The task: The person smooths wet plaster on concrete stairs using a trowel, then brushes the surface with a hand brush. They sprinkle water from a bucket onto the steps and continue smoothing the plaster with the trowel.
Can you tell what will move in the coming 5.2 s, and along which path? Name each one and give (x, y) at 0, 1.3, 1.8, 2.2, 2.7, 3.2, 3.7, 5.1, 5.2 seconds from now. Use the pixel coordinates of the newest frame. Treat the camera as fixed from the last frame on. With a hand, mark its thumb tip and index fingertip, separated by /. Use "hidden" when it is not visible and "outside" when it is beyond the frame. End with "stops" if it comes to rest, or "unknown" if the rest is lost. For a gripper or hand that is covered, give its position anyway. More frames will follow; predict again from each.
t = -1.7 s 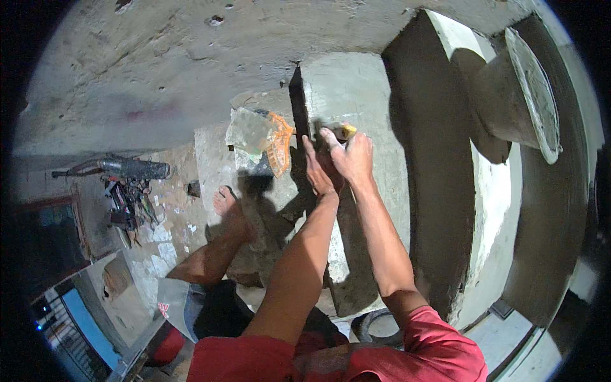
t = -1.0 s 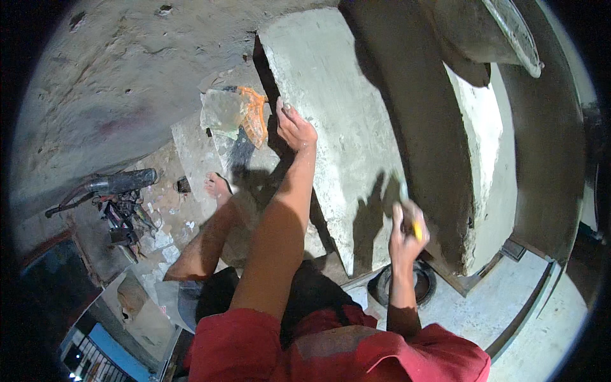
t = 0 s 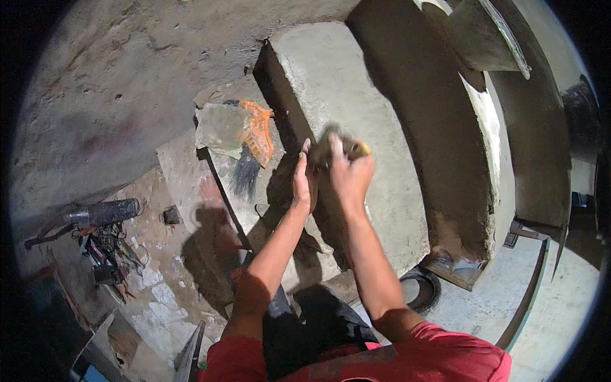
yellow-handled paint brush: (347, 146) (383, 75) (345, 26) (307, 41) (290, 66) (348, 135) (371, 203) (421, 178) (409, 149)
left hand: (302, 153)/(308, 142) (331, 161)/(306, 139) (331, 161)/(307, 138) (330, 160)/(307, 138) (311, 167)/(306, 159) (276, 163)/(290, 156) (294, 173)/(304, 170) (334, 187)/(310, 170) (333, 186)/(310, 171)
right hand: (339, 144)/(345, 144) (377, 85)/(381, 79) (336, 30)/(343, 29) (301, 50)/(301, 41) (293, 84)/(294, 72) (338, 160)/(343, 145) (361, 232)/(363, 215) (421, 209)/(424, 186) (411, 176)/(412, 160)

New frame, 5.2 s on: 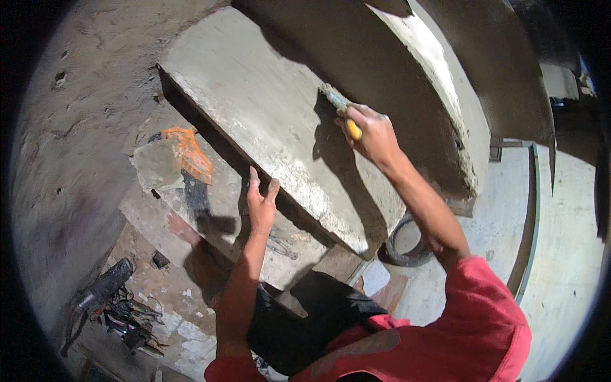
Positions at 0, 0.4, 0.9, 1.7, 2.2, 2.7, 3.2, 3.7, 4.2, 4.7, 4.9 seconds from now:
yellow-handled paint brush: (342, 109) (412, 200) (366, 216) (255, 164) (204, 78) (353, 156) (353, 164) stops
left hand: (278, 178)/(253, 169) (277, 178)/(252, 165) (271, 183)/(260, 177) (257, 171)/(263, 160) (255, 168)/(254, 162) (236, 182)/(233, 172) (286, 245)/(273, 234) (260, 301)/(246, 288) (327, 294)/(313, 285) (300, 327)/(293, 321) (310, 326)/(302, 321)
right hand: (357, 136)/(352, 119) (414, 218)/(415, 204) (368, 225)/(367, 216) (253, 173)/(260, 161) (217, 100)/(213, 82) (365, 185)/(349, 167) (420, 208)/(421, 197) (371, 274)/(364, 261) (380, 265)/(380, 255) (400, 289)/(397, 277) (414, 278)/(411, 268)

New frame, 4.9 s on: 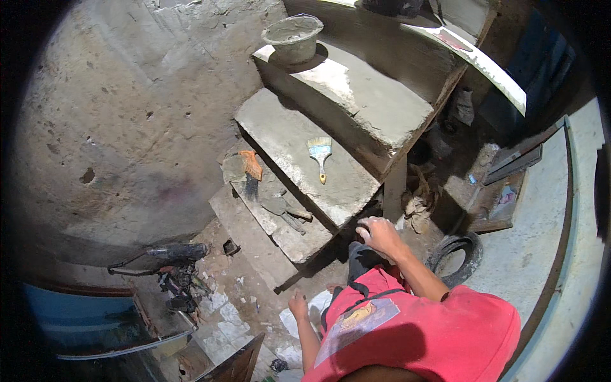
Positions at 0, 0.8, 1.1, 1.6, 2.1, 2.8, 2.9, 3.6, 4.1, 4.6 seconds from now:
black bucket with yellow handle: (393, 7) (393, 7) (393, 7) outside outside (296, 102) (297, 137) (330, 189) (320, 176) (320, 176)
left hand: (299, 290)/(298, 289) (322, 189)/(311, 187) (319, 180)/(309, 181) outside outside (254, 135)/(229, 122) (265, 171)/(243, 162) (302, 217)/(293, 208) (318, 191)/(322, 192) (287, 115)/(290, 110)
right hand: (359, 229)/(362, 224) (416, 126)/(416, 120) (426, 66)/(425, 62) outside outside (353, 89)/(346, 77) (344, 126)/(341, 115) (369, 198)/(370, 193) (336, 183)/(332, 184) (299, 104)/(295, 106)

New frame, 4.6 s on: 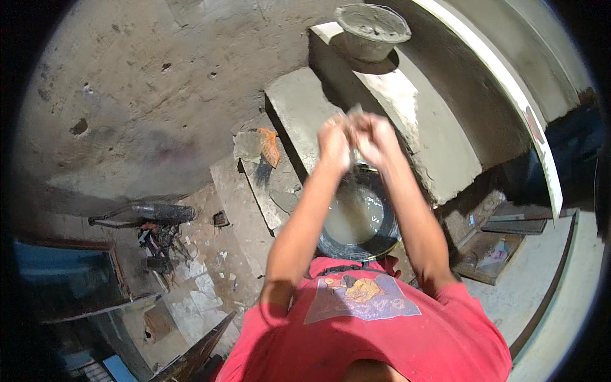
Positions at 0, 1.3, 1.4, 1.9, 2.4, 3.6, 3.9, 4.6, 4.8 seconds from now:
black bucket with yellow handle: (355, 212) (355, 212) (355, 212) (355, 212) (362, 210) (324, 254) (329, 263) (315, 259) (311, 257)
left hand: (340, 122)/(346, 119) (337, 162)/(344, 160) (347, 189)/(350, 185) (344, 166)/(350, 168) (330, 234)/(328, 228) (307, 291)/(306, 280) (312, 298)/(310, 287) (295, 288)/(296, 279) (289, 283)/(291, 280)
right hand: (361, 118)/(355, 118) (372, 154)/(364, 150) (367, 186)/(359, 184) (369, 167)/(361, 162) (377, 206)/(371, 202) (376, 198)/(370, 191) (333, 250)/(328, 251) (333, 247)/(329, 244) (323, 252)/(320, 251)

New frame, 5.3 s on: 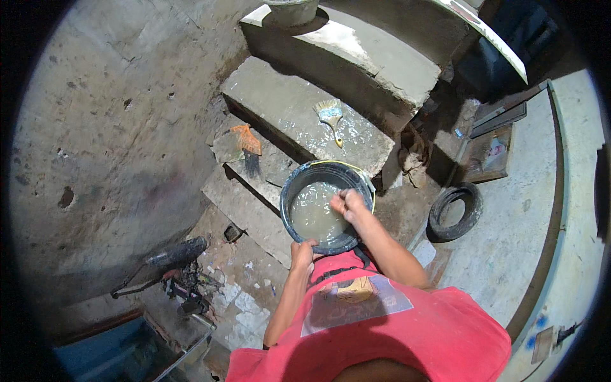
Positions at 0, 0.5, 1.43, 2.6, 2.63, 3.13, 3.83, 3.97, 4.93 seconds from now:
right hand: (343, 193)/(338, 192) (366, 163)/(361, 161) (336, 202)/(330, 203) (365, 165)/(360, 160) (358, 175)/(353, 172) (319, 182)/(315, 184) (333, 206)/(328, 208) (331, 201)/(325, 203) (321, 183)/(315, 183)

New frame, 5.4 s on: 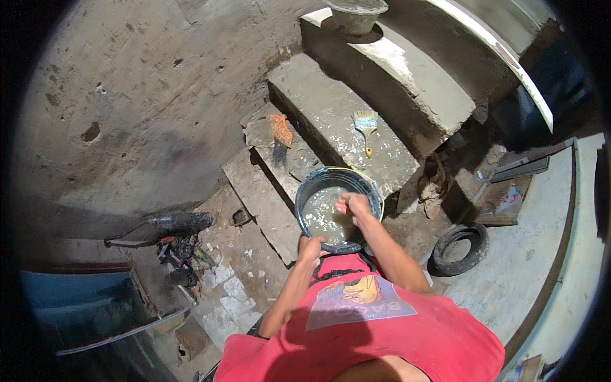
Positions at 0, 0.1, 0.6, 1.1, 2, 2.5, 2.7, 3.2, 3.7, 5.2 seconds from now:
right hand: (344, 194)/(340, 195) (345, 207)/(341, 207) (373, 176)/(367, 173) (346, 215)/(341, 216) (359, 198)/(352, 197) (353, 214)/(350, 214) (347, 210)/(344, 210) (355, 204)/(350, 207) (368, 137)/(365, 128) (371, 155)/(364, 150)

